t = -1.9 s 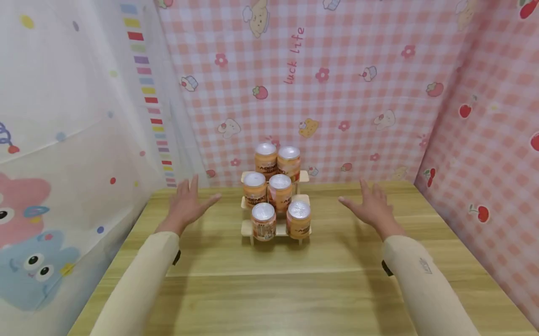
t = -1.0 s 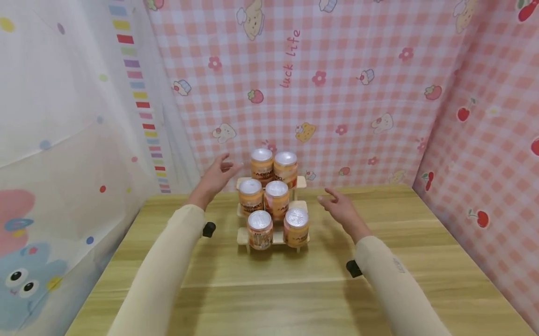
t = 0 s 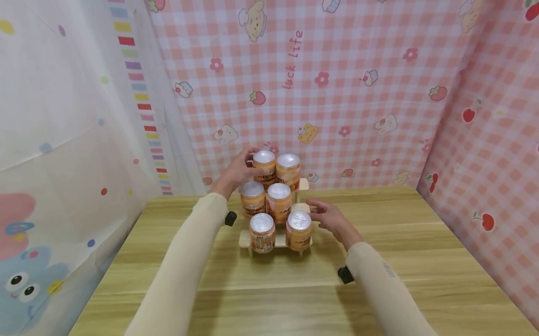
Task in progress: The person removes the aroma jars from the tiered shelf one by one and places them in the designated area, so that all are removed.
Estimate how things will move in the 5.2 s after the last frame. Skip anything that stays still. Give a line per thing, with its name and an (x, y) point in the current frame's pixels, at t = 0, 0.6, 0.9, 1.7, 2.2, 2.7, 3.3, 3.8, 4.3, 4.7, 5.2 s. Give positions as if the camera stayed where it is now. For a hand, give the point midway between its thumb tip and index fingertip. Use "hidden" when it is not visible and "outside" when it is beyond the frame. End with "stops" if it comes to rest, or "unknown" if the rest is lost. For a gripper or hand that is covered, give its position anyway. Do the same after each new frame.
orange aroma jar with silver lid: (264, 165) (228, 158) (202, 185) (243, 264) (256, 273) stops
left hand: (264, 161) (228, 150) (202, 176) (242, 254) (255, 264) (246, 250) (232, 204) (249, 169) (274, 153) (283, 155) (290, 163)

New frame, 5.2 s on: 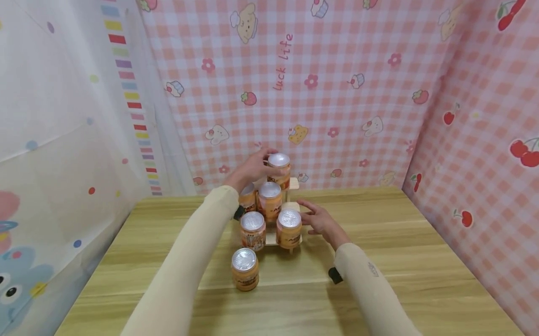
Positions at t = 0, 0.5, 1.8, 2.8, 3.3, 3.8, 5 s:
orange aroma jar with silver lid: (279, 170) (271, 152) (196, 225) (216, 272) stops
left hand: (281, 162) (272, 144) (199, 214) (217, 257) (214, 221) (223, 194) (244, 190)

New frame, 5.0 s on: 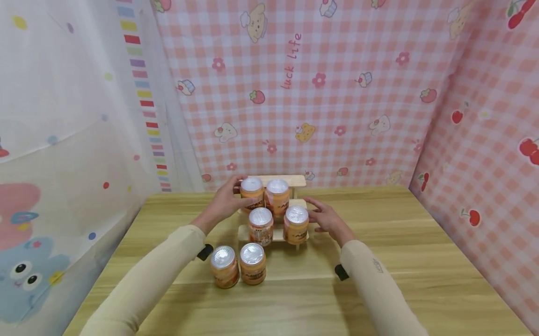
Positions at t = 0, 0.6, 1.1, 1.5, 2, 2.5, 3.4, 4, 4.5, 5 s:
orange aroma jar with silver lid: (252, 194) (211, 207) (192, 259) (197, 269) (196, 275) stops
left hand: (252, 187) (210, 199) (195, 245) (198, 256) (203, 222) (218, 190) (227, 169) (237, 171) (241, 177) (243, 180)
right hand: (303, 203) (302, 203) (302, 204) (301, 204) (302, 204) (302, 204) (302, 203) (311, 183) (290, 181) (277, 187)

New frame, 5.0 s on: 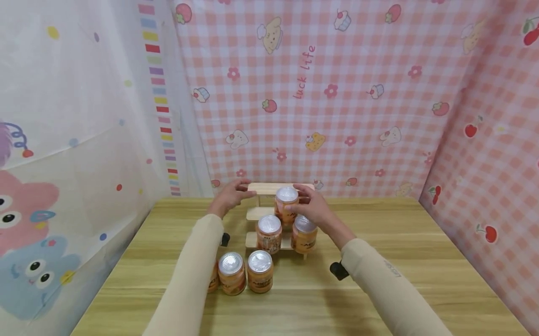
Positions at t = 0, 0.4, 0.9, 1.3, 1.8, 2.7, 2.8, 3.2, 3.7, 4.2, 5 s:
orange aroma jar with silver lid: (286, 204) (286, 204) (288, 192) (296, 188) (303, 231) (285, 275) stops
right hand: (287, 194) (286, 195) (288, 184) (296, 181) (303, 221) (291, 258) (295, 255) (310, 231) (303, 218) (299, 222) (307, 225)

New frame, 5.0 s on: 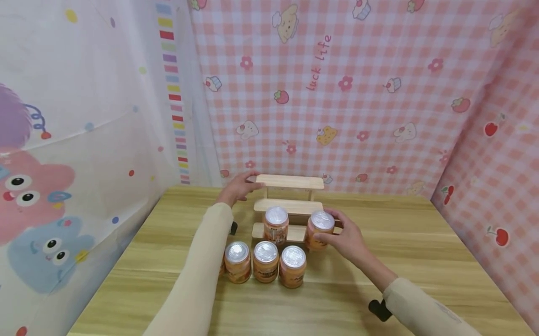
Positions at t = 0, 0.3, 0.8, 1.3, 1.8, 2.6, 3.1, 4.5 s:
orange aroma jar with silver lid: (319, 231) (325, 234) (328, 252) (326, 265) (324, 269) stops
orange aroma jar with silver lid: (276, 226) (276, 226) (276, 226) (276, 226) (276, 226) (276, 226) (277, 225) (331, 214)
right hand: (315, 220) (321, 224) (325, 239) (321, 252) (318, 240) (282, 210) (275, 214) (328, 204)

